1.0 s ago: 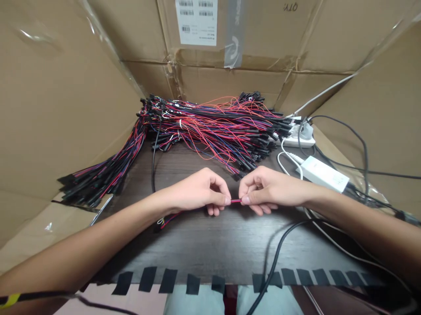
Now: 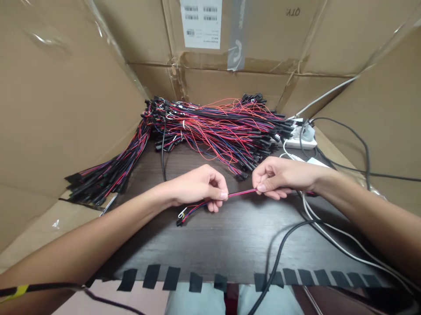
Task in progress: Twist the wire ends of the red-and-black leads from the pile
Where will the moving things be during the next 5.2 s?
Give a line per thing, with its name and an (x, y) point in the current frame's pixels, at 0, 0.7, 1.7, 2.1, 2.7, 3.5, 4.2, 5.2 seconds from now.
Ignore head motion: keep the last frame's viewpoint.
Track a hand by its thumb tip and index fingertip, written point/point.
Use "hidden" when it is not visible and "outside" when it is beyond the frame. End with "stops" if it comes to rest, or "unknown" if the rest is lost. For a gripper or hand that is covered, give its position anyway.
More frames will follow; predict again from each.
red-and-black wire lead with black connector: (242, 192) (250, 190) (247, 194) (238, 209) (242, 203) (241, 208) (239, 204) (238, 204)
left hand: (230, 201)/(225, 201) (230, 198)/(224, 199) (230, 204)/(225, 204) (234, 212)/(234, 213) (235, 212)/(231, 211) (238, 213)/(241, 215) (235, 207)/(232, 213) (235, 206)/(233, 213)
right hand: (256, 195)/(261, 196) (268, 191)/(271, 191) (261, 194)/(261, 196) (240, 211)/(242, 219) (251, 209)/(253, 216) (245, 210)/(248, 218) (245, 208)/(246, 216) (245, 209)/(245, 216)

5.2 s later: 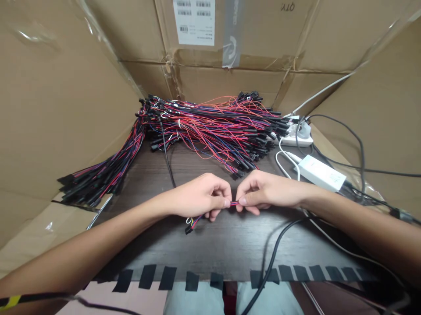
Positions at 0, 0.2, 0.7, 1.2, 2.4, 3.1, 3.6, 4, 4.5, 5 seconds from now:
red-and-black wire lead with black connector: (234, 203) (234, 203) (236, 206) (236, 206) (234, 208) (234, 205) (233, 205) (235, 206) (237, 211) (236, 212)
left hand: (231, 205)/(229, 212) (231, 207)/(229, 212) (235, 207)/(232, 211) (229, 208)/(230, 214) (231, 213)/(234, 210) (230, 209)/(234, 200) (226, 208)/(231, 205) (226, 210)/(233, 215) (229, 224)/(235, 226) (221, 224)/(236, 229)

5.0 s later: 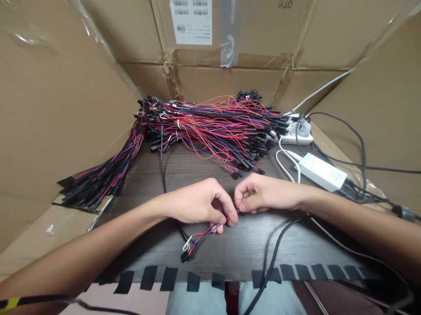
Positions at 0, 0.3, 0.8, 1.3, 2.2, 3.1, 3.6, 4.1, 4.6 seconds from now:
left hand: (221, 224)/(236, 229) (223, 223)/(237, 226) (224, 218)/(239, 224) (226, 220)/(240, 222) (232, 215)/(231, 216) (223, 217)/(222, 219) (221, 221)/(221, 222) (222, 227)/(221, 227) (225, 222)/(222, 222)
right hand: (241, 212)/(243, 214) (242, 211)/(243, 211) (241, 209)/(243, 210) (242, 210)/(243, 210) (241, 210)/(242, 208) (233, 186)/(240, 200) (241, 198)/(245, 209) (243, 208)/(248, 219) (243, 210)/(249, 212)

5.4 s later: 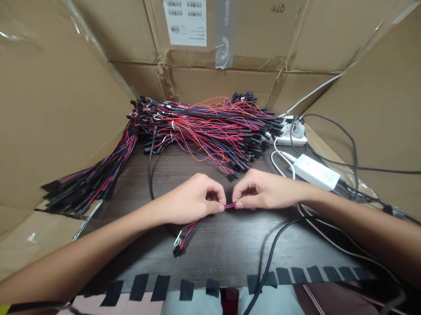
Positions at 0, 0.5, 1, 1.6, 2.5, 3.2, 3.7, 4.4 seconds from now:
red-and-black wire lead with black connector: (230, 207) (228, 197) (230, 192) (231, 192) (231, 190) (230, 194) (229, 191) (229, 189)
left hand: (222, 208)/(223, 214) (221, 195)/(224, 204) (222, 193)/(231, 188) (223, 195)/(216, 188) (226, 191)/(225, 195) (224, 195)/(223, 203) (223, 198)/(219, 203) (222, 199)/(218, 198)
right hand: (236, 208)/(238, 214) (236, 197)/(232, 205) (232, 191)/(240, 195) (236, 192)/(242, 193) (235, 190)/(240, 193) (234, 193)/(239, 197) (234, 191)/(241, 193) (235, 186)/(241, 188)

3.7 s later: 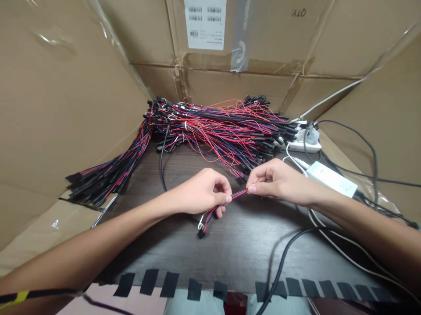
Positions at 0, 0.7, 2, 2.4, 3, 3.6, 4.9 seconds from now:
red-and-black wire lead with black connector: (240, 193) (241, 191) (244, 181) (244, 187) (243, 183) (243, 187) (240, 196)
left hand: (233, 200)/(230, 204) (233, 201)/(229, 200) (237, 190)/(231, 192) (238, 202)/(230, 202) (235, 196)/(230, 194) (242, 198)/(240, 196) (237, 199)/(235, 202)
right hand: (246, 194)/(253, 196) (247, 188)/(253, 191) (249, 179)/(258, 182) (250, 182)/(256, 185) (250, 178)/(256, 182) (248, 187)/(251, 190) (244, 196)/(246, 199)

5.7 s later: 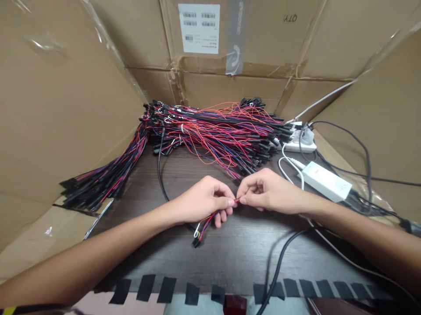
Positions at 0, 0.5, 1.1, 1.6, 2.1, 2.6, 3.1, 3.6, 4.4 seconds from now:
red-and-black wire lead with black connector: (237, 200) (238, 200) (237, 203) (236, 204) (235, 209) (235, 208) (235, 210) (239, 214) (242, 213)
left hand: (237, 204)/(234, 210) (234, 204)/(234, 210) (233, 204)/(233, 206) (230, 205)/(231, 208) (228, 210)/(230, 213) (226, 210)/(229, 212) (220, 211)/(234, 213) (223, 220)/(231, 228) (228, 219)/(240, 226)
right hand: (239, 203)/(241, 205) (239, 204)/(239, 206) (242, 203)/(244, 207) (243, 205)/(245, 207) (243, 212)/(249, 210) (246, 211)/(245, 210) (246, 212)/(246, 212) (246, 215)/(249, 214) (247, 216)/(249, 214)

